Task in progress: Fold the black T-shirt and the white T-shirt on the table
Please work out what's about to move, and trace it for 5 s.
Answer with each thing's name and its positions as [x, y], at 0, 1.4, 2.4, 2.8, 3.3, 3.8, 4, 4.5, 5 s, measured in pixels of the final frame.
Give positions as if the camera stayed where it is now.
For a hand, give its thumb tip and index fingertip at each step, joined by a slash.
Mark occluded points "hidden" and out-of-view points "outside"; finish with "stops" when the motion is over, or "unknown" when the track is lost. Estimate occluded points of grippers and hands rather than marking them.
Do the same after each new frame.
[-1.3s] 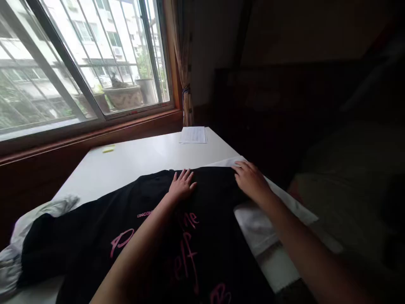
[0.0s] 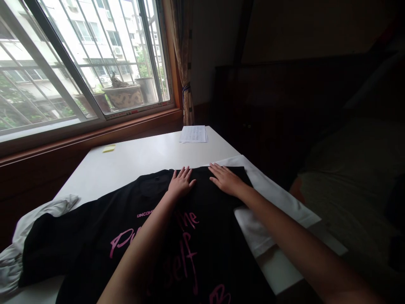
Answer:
black T-shirt with pink lettering: [162, 237] [162, 237] [159, 250] [157, 252] [156, 252] [154, 253] [155, 253] [152, 256] [149, 259]
right hand: [211, 178]/[207, 168] [215, 172]/[212, 166] [206, 176]/[203, 166] [165, 204]/[160, 192] [114, 242]/[114, 223] unknown

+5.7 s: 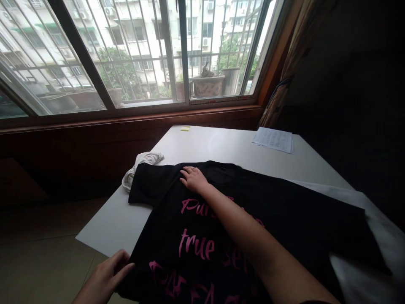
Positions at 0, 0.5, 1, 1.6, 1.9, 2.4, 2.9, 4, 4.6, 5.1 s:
left hand: [133, 261]/[128, 270] [139, 191]/[133, 187] [134, 179]/[128, 169] [141, 167]/[132, 153] [141, 170]/[142, 156] [169, 215]/[176, 199] [163, 233]/[169, 212] [188, 201]/[187, 185] [189, 202]/[187, 185] [199, 185]/[196, 175]
right hand: [180, 179]/[181, 171] [171, 179]/[174, 170] [170, 180]/[175, 169] unknown

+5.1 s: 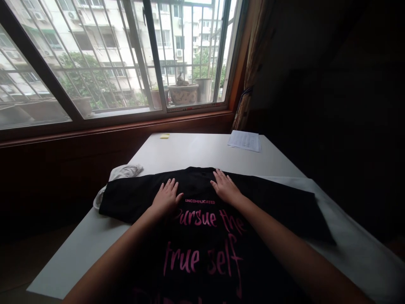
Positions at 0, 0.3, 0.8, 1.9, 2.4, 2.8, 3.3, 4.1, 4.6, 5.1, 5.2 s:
left hand: [182, 194]/[178, 183] [189, 182]/[186, 173] [187, 177]/[183, 169] [183, 167]/[179, 161] unknown
right hand: [211, 181]/[214, 172] [216, 186]/[221, 176] [218, 179]/[222, 170] [223, 168]/[228, 162] [226, 167]/[230, 160] [215, 176]/[220, 168] [213, 182]/[217, 172] [212, 182]/[218, 172] unknown

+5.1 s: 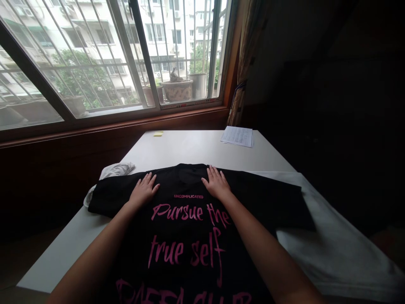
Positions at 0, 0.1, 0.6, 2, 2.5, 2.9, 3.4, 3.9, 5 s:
left hand: [159, 185]/[155, 176] [158, 181]/[155, 172] [156, 179]/[155, 171] [270, 267]/[276, 239] [278, 258]/[282, 231] [282, 264]/[286, 237] [283, 276]/[283, 234] [276, 288]/[289, 255] [220, 184]/[220, 175]
right hand: [202, 178]/[208, 168] [202, 178]/[208, 168] [206, 177]/[211, 168] [298, 205]/[296, 194] unknown

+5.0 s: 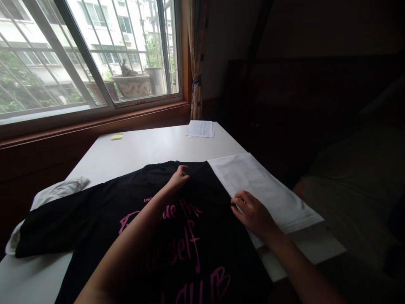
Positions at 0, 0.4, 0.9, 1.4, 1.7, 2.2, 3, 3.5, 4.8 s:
left hand: [189, 177]/[188, 169] [189, 178]/[190, 170] [188, 179]/[191, 170] [202, 180]/[208, 173] [210, 177]/[213, 168] [210, 173]/[209, 163] [210, 174]/[211, 165] [224, 193]/[225, 180] [211, 181]/[212, 170]
right hand: [236, 205]/[231, 205] [232, 210]/[223, 209] [230, 210]/[224, 211] [238, 209]/[231, 200] [237, 204]/[232, 199] [238, 206]/[232, 202] [230, 214]/[227, 213] [238, 204]/[237, 205] [235, 207]/[228, 204]

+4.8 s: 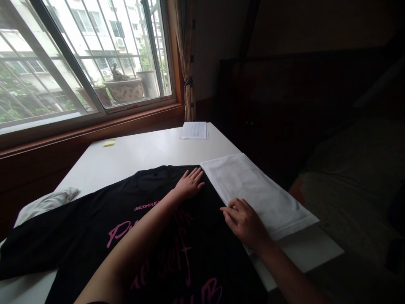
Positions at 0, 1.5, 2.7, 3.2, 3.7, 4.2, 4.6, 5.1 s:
left hand: [204, 185]/[204, 172] [188, 204]/[190, 188] unknown
right hand: [227, 211]/[220, 209] [218, 241]/[206, 226] [125, 249]/[124, 247] [122, 250]/[121, 249] [132, 216]/[127, 218] [124, 204]/[125, 192] [121, 200]/[118, 191] [119, 207]/[118, 196]

